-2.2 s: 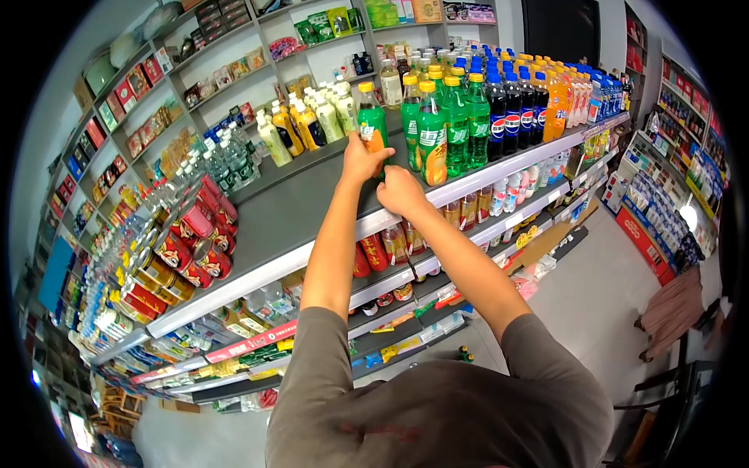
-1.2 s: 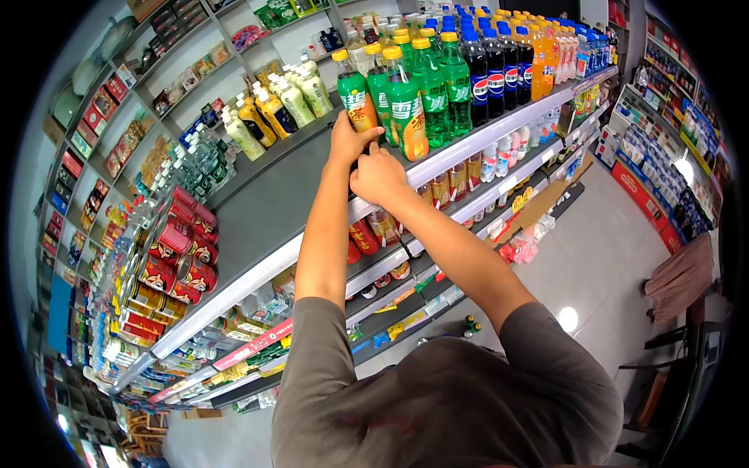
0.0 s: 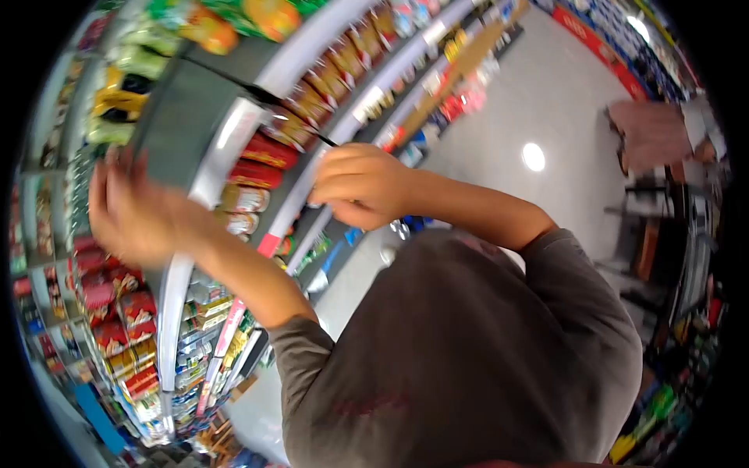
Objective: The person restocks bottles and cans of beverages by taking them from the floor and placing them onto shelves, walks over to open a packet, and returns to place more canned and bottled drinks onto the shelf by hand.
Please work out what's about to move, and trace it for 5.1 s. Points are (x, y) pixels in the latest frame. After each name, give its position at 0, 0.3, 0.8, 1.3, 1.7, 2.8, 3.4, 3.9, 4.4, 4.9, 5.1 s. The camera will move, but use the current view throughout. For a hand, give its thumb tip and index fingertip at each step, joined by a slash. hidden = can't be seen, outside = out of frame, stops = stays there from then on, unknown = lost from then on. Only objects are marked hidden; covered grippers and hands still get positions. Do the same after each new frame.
green Sprite bottle with yellow cap: (441, 194) (441, 194) (442, 182) (437, 177) (444, 164) (175, 31) (172, 26) (173, 22) (171, 21) (181, 23) (181, 23)
left hand: (115, 176)/(114, 161) (412, 219)/(410, 212) (431, 189)/(426, 189) (426, 180)/(425, 176) (442, 197)/(434, 173) (216, 44)/(193, 40) (212, 40)/(185, 40) (215, 45)/(181, 44) (214, 44)/(179, 44) (218, 77)/(172, 72) (435, 195)/(434, 179)
right hand: (335, 197)/(320, 198) (465, 215)/(463, 213) (441, 186)/(441, 179) (431, 181)/(428, 172) (459, 135)/(447, 134) (232, 89)/(226, 31) (223, 84)/(221, 33) (228, 84)/(221, 34) (227, 82)/(218, 32) (413, 174)/(397, 163) (474, 220)/(473, 215)

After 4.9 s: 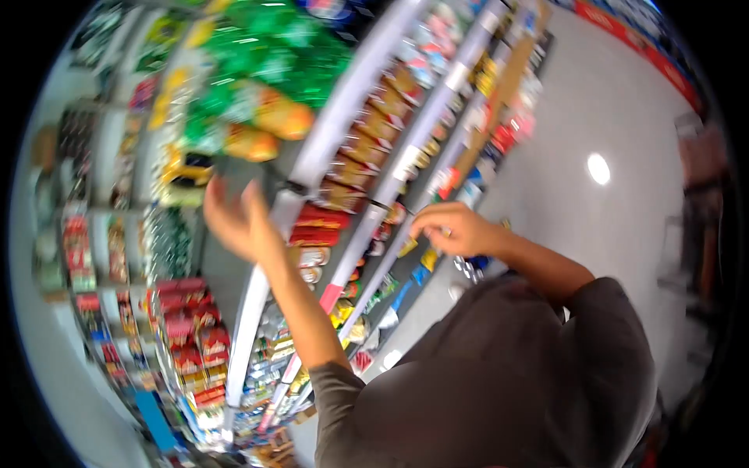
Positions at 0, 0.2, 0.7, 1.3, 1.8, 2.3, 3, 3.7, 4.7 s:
green Sprite bottle with yellow cap: (503, 229) (503, 229) (507, 219) (514, 227) (383, 208) (187, 195) (214, 148) (222, 141) (225, 150)
left hand: (253, 185)/(217, 183) (469, 246)/(466, 230) (512, 223)/(501, 215) (512, 225)/(512, 216) (407, 221)/(360, 202) (188, 189)/(157, 192) (224, 134)/(187, 148) (256, 142)/(212, 155) (435, 375)/(435, 375)
right hand: (434, 236)/(419, 228) (525, 256)/(524, 251) (517, 235)/(517, 232) (517, 239)/(518, 222) (398, 245)/(407, 237) (287, 230)/(254, 195) (292, 207)/(271, 171) (308, 215)/(283, 190) (535, 291)/(541, 289)

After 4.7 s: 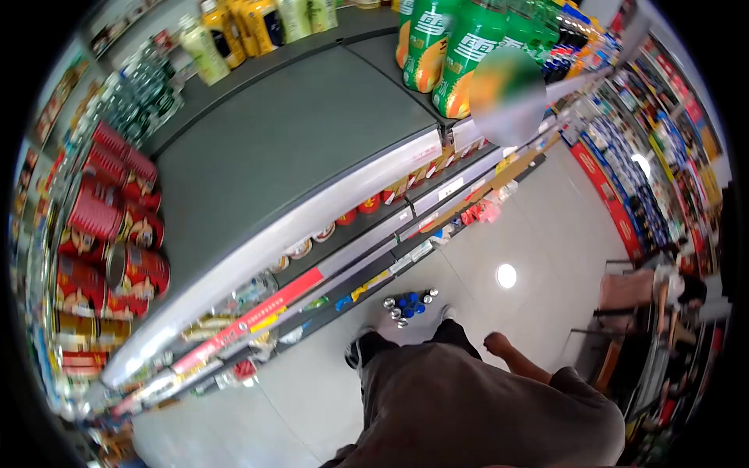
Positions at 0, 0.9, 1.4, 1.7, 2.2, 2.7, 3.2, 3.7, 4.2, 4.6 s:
left hand: (355, 409)/(354, 408) (422, 357)/(418, 355) (482, 328)/(478, 327) (496, 322)/(502, 318) (580, 430)/(578, 428) (584, 397)/(581, 392) (621, 443)/(619, 442) (612, 460)/(610, 459) outside outside
right hand: (483, 346)/(487, 345) (459, 424)/(457, 423) (429, 463)/(423, 463) (491, 456)/(488, 454) (487, 454)/(481, 453) outside unknown

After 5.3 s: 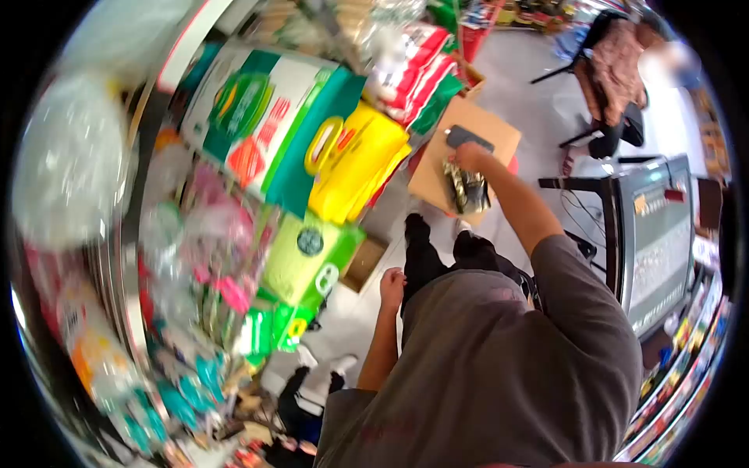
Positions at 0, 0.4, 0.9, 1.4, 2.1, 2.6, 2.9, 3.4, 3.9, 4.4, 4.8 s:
black and gold snack packet: (466, 187) (464, 204) (466, 192) (459, 192) (440, 193) (445, 187) (455, 184) (456, 176) (455, 178) (456, 163) (450, 168)
small brown snack piece: hidden hidden hidden hidden hidden hidden hidden hidden hidden (496, 162) (512, 163)
left hand: (402, 274)/(402, 271) (444, 221)/(444, 228) (447, 198)/(444, 194) (452, 198)/(449, 184) (418, 178)/(428, 186) (419, 176)/(433, 178) (428, 174)/(441, 177) (428, 166)/(447, 167) (425, 169)/(444, 167) (414, 156)/(443, 150) (409, 151)/(446, 143)
right hand: (458, 162)/(463, 161) (467, 188)/(465, 182) (489, 183)/(484, 192) (476, 195)/(470, 195) (460, 205)/(456, 201) (471, 196)/(470, 194) (481, 191)/(482, 189) (486, 187)/(487, 183) (486, 188)/(485, 185) (509, 164)/(502, 155) (525, 161)/(515, 148)

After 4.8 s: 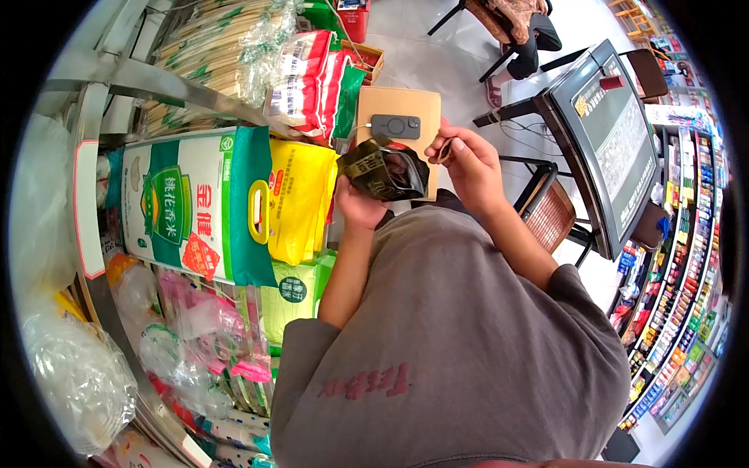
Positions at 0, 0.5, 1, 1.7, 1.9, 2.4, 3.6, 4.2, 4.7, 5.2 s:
black and gold snack packet: (385, 171) (397, 176) (399, 164) (400, 166) (404, 169) hidden hidden hidden hidden hidden
small brown snack piece: (444, 150) hidden hidden hidden hidden hidden (581, 378) (625, 344) (659, 348) (682, 358)
left hand: (339, 175)/(371, 148) (375, 174)/(381, 175) (383, 188)/(378, 189) (421, 191)/(417, 167) (421, 196)/(417, 175) (450, 217)/(450, 202) (582, 375)/(579, 375) (625, 340)/(623, 338) (648, 327)/(647, 327) (637, 261)/(636, 257)
right hand: (455, 142)/(441, 133) (427, 167)/(431, 171) (420, 157)/(423, 160) (470, 268)/(472, 267) (449, 341)/(446, 342) (441, 342)/(444, 335) (582, 382)/(581, 380) (627, 349)/(627, 346) (656, 351)/(657, 351) (681, 359)/(681, 359)

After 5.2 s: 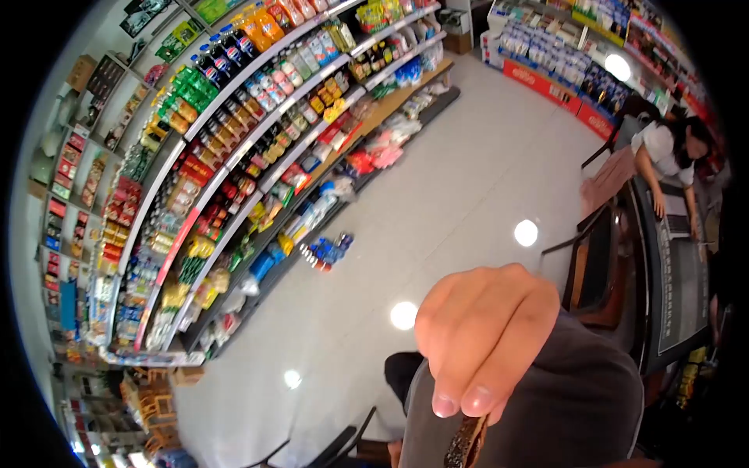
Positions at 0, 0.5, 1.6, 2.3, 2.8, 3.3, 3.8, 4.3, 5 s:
blue drink can: (346, 239) (346, 239) (346, 239) (346, 239) (346, 239) (346, 239) (346, 239) (349, 235) (305, 205)
left hand: (397, 410)/(396, 411) (311, 305)/(313, 305) (257, 278)/(260, 280) (273, 274)/(275, 272) (270, 261)/(269, 263) (279, 233)/(282, 234) (317, 239)/(318, 241) (346, 228)/(347, 231) (291, 205)/(295, 193)
right hand: (483, 417)/(471, 401) (130, 311)/(119, 302) (362, 308)/(365, 310) (328, 333)/(329, 339) (333, 263)/(333, 265) (343, 275)/(344, 279) (349, 225)/(349, 229) (351, 230)/(347, 232) (301, 190)/(302, 196)

